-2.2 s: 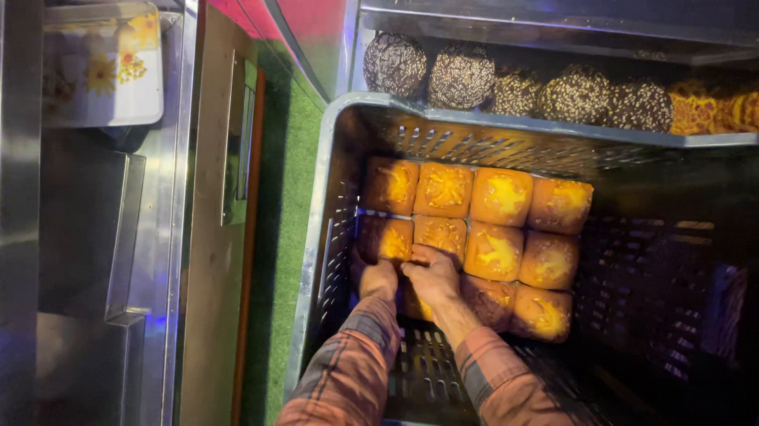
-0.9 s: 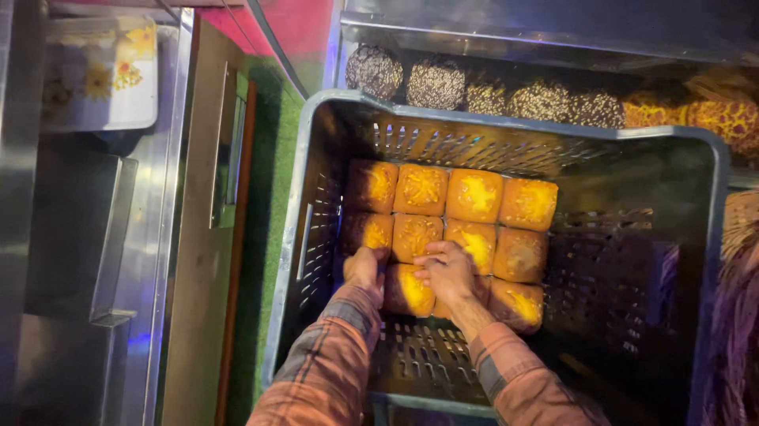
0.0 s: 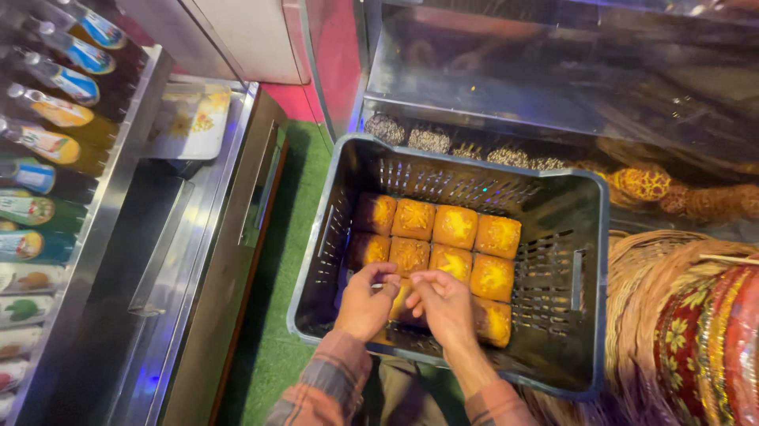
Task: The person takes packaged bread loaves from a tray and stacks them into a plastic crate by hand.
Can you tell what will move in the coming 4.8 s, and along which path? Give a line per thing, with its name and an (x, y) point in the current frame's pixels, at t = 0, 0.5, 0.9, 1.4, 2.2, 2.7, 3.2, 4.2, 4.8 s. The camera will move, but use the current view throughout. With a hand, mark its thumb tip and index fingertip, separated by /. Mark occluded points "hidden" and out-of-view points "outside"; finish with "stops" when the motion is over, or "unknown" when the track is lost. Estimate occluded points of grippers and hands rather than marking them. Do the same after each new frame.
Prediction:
left hand: (395, 283)/(396, 269) (322, 333)/(331, 305) outside/(12, 350) outside outside outside outside outside unknown
right hand: (415, 281)/(408, 279) (335, 304)/(331, 333) (27, 359)/(41, 375) outside outside outside outside outside unknown

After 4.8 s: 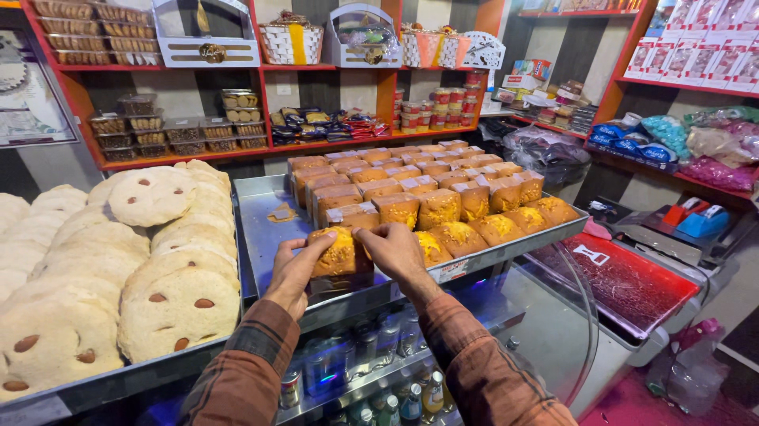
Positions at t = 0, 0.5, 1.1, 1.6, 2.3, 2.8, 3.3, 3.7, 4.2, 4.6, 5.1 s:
square golden bread loaf: (339, 257) (339, 250) (342, 253) (348, 243) (345, 246) (340, 282) (324, 418) outside outside outside outside
left hand: (337, 232)/(311, 240) (334, 228)/(312, 233) (330, 223)/(312, 225) (344, 225)/(322, 226) (352, 239)/(328, 228) (347, 282)/(329, 252) outside/(326, 353) outside outside outside outside
right hand: (355, 233)/(363, 251) (348, 223)/(353, 232) (354, 229)/(364, 239) (359, 223)/(361, 236) (357, 229)/(359, 233) (364, 266)/(368, 262) (367, 415)/(375, 374) outside outside outside outside

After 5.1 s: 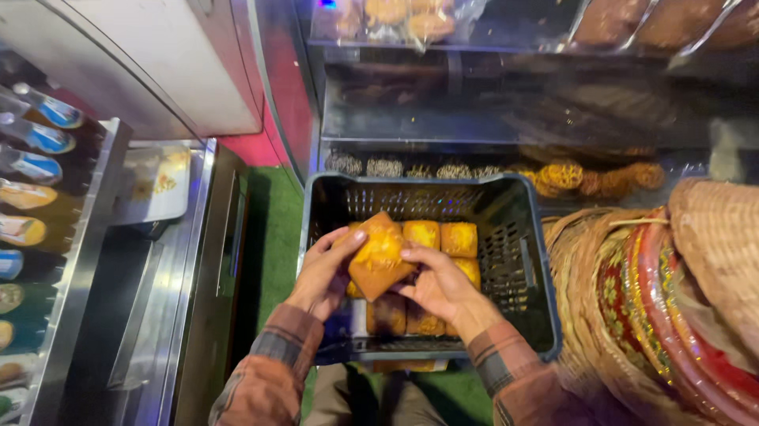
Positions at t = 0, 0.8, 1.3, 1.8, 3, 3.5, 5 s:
square golden bread loaf: (379, 254) (364, 299) (358, 319) (357, 318) (350, 323) (344, 317) (350, 313)
left hand: (364, 235)/(351, 231) (372, 283)/(358, 282) (360, 307)/(350, 316) (358, 318)/(350, 326) (368, 317)/(370, 325) (341, 333)/(337, 335) (348, 322)/(347, 309)
right hand: (398, 252)/(391, 239) (362, 282)/(377, 291) (358, 304)/(378, 309) (361, 320)/(376, 323) (354, 339)/(365, 324) (366, 328)/(353, 314) (370, 321)/(358, 312)

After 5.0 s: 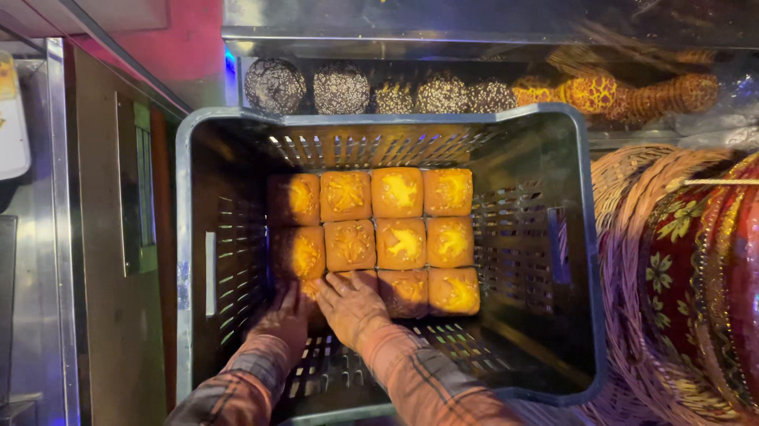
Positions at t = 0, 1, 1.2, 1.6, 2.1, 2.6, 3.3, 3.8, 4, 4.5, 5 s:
left hand: (305, 309)/(304, 288) (321, 326)/(320, 298) (311, 338)/(310, 286) outside/(194, 347) unknown
right hand: (334, 309)/(318, 295) (339, 319)/(331, 311) (344, 331)/(321, 292) (294, 412)/(228, 357) unknown

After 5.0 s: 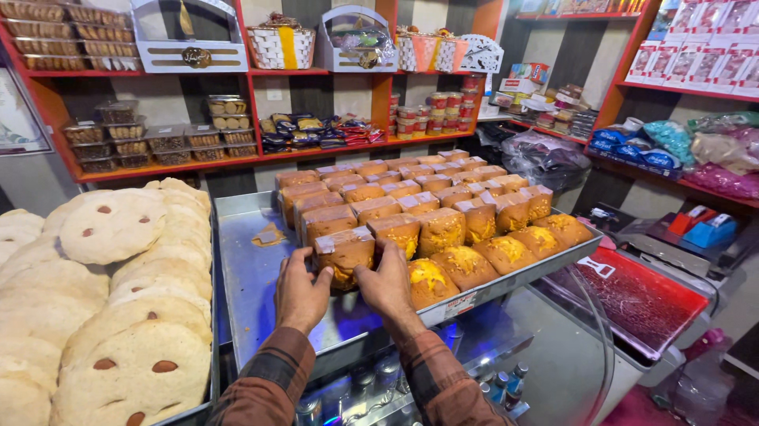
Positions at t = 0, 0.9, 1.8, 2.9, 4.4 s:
square golden-brown bread loaf: (345, 258) (336, 267) (332, 265) (330, 259) outside
left hand: (329, 271)/(312, 251) (318, 259)/(305, 251) (337, 246)/(310, 249) (328, 251)/(307, 218) outside
right hand: (359, 268)/(377, 242) (353, 260)/(365, 244) (348, 237)/(353, 242) (351, 252)/(358, 226) outside

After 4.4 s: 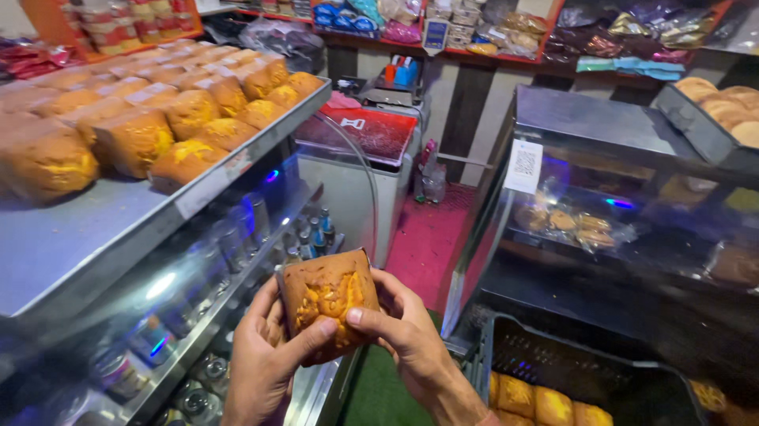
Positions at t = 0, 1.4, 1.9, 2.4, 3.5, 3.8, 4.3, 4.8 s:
square golden-brown bread loaf: (328, 304) (634, 376) (601, 412) (613, 415) (609, 421) (605, 422) stops
left hand: (331, 325)/(300, 269) (628, 385)/(593, 364) outside/(565, 406) outside/(591, 413) outside/(578, 417) (592, 423)/(569, 416) (573, 425)/(562, 419) outside
right hand: (350, 315)/(348, 272) (638, 388)/(630, 384) (607, 422)/outside (613, 425)/outside outside outside outside outside

